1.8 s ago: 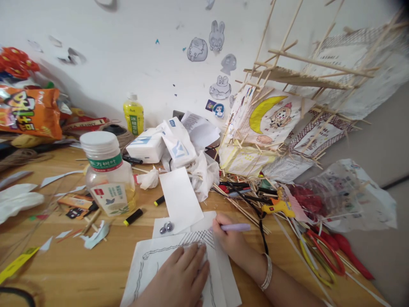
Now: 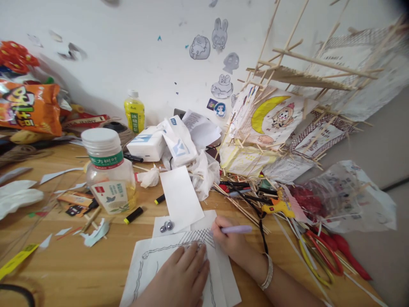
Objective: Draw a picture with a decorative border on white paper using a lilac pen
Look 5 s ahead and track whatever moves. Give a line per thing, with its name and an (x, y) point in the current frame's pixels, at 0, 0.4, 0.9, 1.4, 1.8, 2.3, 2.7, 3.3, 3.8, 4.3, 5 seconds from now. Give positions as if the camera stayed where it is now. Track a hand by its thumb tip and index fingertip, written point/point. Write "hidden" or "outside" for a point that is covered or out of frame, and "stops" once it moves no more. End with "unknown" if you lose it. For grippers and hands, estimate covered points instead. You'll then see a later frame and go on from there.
white paper with bordered drawing: (173, 277) (172, 277) (172, 277) (172, 279) (172, 279) (172, 279) (172, 278) (172, 278) (172, 278) (173, 269) (172, 270)
left hand: (197, 294)/(209, 265) (195, 293)/(209, 264) (193, 294)/(208, 264) (193, 304)/(208, 265) outside/(207, 266) (194, 305)/(208, 266) (196, 304)/(208, 265) (194, 303)/(208, 265) (191, 303)/(208, 265) (196, 297)/(208, 259) (191, 286)/(209, 266)

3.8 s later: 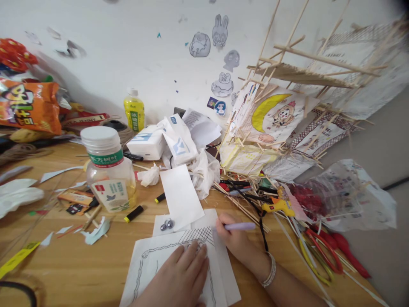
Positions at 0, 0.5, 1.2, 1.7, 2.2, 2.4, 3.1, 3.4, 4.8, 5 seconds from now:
lilac pen: (235, 227) (235, 223) (232, 230) (231, 234) (231, 234) (232, 234) (233, 229) (232, 231) (231, 239) (231, 240)
white paper with bordered drawing: (173, 275) (173, 266) (172, 268) (172, 270) (172, 271) (172, 271) (172, 271) (171, 271) (169, 274) (169, 274)
left hand: (192, 300)/(209, 263) (197, 294)/(209, 256) (192, 283)/(209, 264) (191, 305)/(210, 264) outside/(210, 267) outside/(210, 266) outside/(211, 266) (194, 306)/(211, 265) (198, 302)/(210, 264) (197, 304)/(209, 264)
right hand: (218, 221)/(225, 233) (218, 217)/(223, 229) (211, 227)/(219, 239) (210, 231)/(221, 241) (212, 228)/(221, 240) (211, 228)/(222, 240) (214, 223)/(222, 236) (213, 224)/(223, 236) (209, 237)/(217, 250) (209, 234)/(219, 248)

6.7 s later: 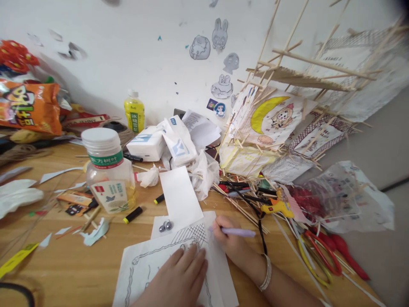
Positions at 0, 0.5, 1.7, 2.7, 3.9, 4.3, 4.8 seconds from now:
lilac pen: (234, 231) (221, 233) (250, 213) (252, 215) (254, 211) (256, 221) (250, 226)
white paper with bordered drawing: (168, 275) (171, 275) (199, 208) (206, 204) (214, 230) (218, 232) (209, 223)
left hand: (199, 302)/(208, 264) (186, 249)/(185, 236) (179, 200)/(168, 203) (185, 207)/(177, 208) (184, 217)/(179, 198) (194, 235)/(196, 214) (198, 214)/(198, 214)
right hand: (213, 222)/(220, 237) (206, 224)/(202, 217) (230, 202)/(229, 202) (236, 197)/(235, 193) (238, 205)/(232, 199) (243, 202)/(233, 198) (223, 205)/(211, 195)

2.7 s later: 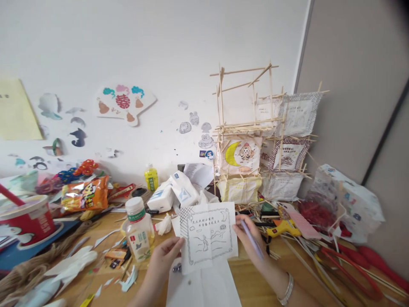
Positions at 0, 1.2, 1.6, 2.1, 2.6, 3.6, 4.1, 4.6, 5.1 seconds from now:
lilac pen: (252, 239) (253, 235) (253, 243) (238, 245) (224, 255) (223, 265) stops
white paper with bordered drawing: (208, 235) (220, 260) (222, 260) (212, 252) (214, 254) stops
left hand: (189, 239)/(187, 244) (191, 250)/(189, 236) (201, 264)/(204, 248) (205, 247)/(208, 249) (202, 265)/(200, 262) (202, 281)/(202, 268) stops
right hand: (234, 225)/(234, 221) (237, 232)/(232, 227) (239, 227)/(230, 226) (215, 231)/(207, 226) (205, 264)/(214, 272) (206, 269)/(218, 281) (208, 270)/(219, 280) stops

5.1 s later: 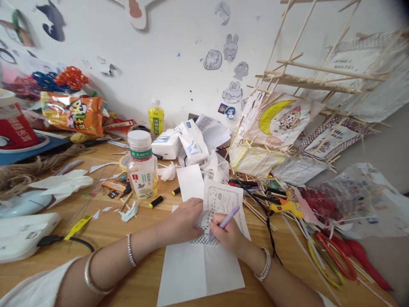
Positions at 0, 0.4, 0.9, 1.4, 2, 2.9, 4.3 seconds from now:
lilac pen: (226, 221) (225, 220) (230, 217) (228, 220) (227, 219) (228, 218) (232, 213)
right hand: (210, 225)/(220, 232) (210, 226)/(220, 233) (212, 217)/(220, 228) (210, 220)/(218, 230) (210, 220)/(218, 229) (212, 220)/(220, 228) (215, 214)/(221, 224)

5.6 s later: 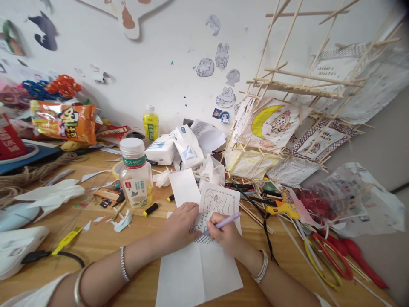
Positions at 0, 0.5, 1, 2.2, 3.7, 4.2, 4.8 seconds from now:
lilac pen: (224, 223) (224, 221) (225, 221) (233, 216) (226, 223) stops
left hand: (197, 232)/(200, 221) (196, 232)/(200, 222) (196, 232)/(200, 222) (194, 216)/(191, 219) (194, 228)/(199, 221) stops
right hand: (207, 223)/(215, 234) (207, 224)/(216, 233) (208, 224)/(217, 232) (216, 212)/(219, 222) (208, 221)/(218, 233) stops

